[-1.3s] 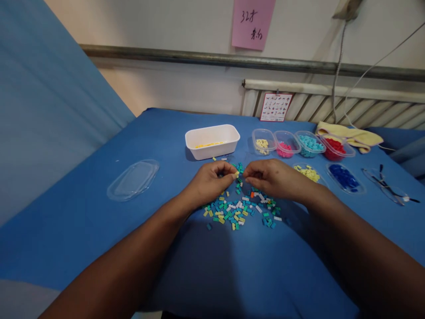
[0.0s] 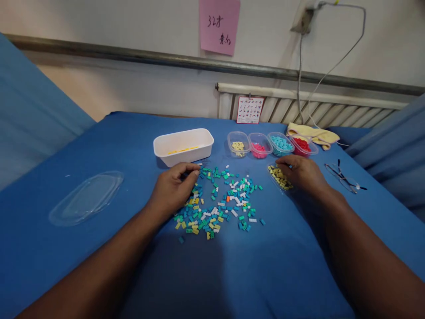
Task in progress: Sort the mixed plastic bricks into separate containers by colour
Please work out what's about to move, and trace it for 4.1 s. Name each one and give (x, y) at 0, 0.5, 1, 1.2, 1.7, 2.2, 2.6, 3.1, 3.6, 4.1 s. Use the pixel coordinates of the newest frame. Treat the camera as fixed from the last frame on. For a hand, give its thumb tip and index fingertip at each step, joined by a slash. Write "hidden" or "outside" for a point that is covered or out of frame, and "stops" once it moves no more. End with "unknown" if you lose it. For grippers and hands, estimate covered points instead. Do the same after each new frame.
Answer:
left hand: (198, 173)/(201, 170) (194, 171)/(197, 168) (190, 170)/(195, 168) (188, 169)/(193, 167) (181, 182)/(190, 180) (183, 193)/(191, 192) (182, 193)/(189, 192) (192, 179)/(191, 176) (191, 177)/(187, 172) (196, 175)/(198, 171)
right hand: (280, 164)/(275, 163) (287, 163)/(283, 159) (233, 180)/(227, 178) (213, 178)/(203, 179) (219, 180)/(213, 182) (201, 187)/(198, 189) (213, 184)/(208, 187) (201, 182)/(200, 177) (207, 186)/(201, 186) (189, 178)/(194, 172)

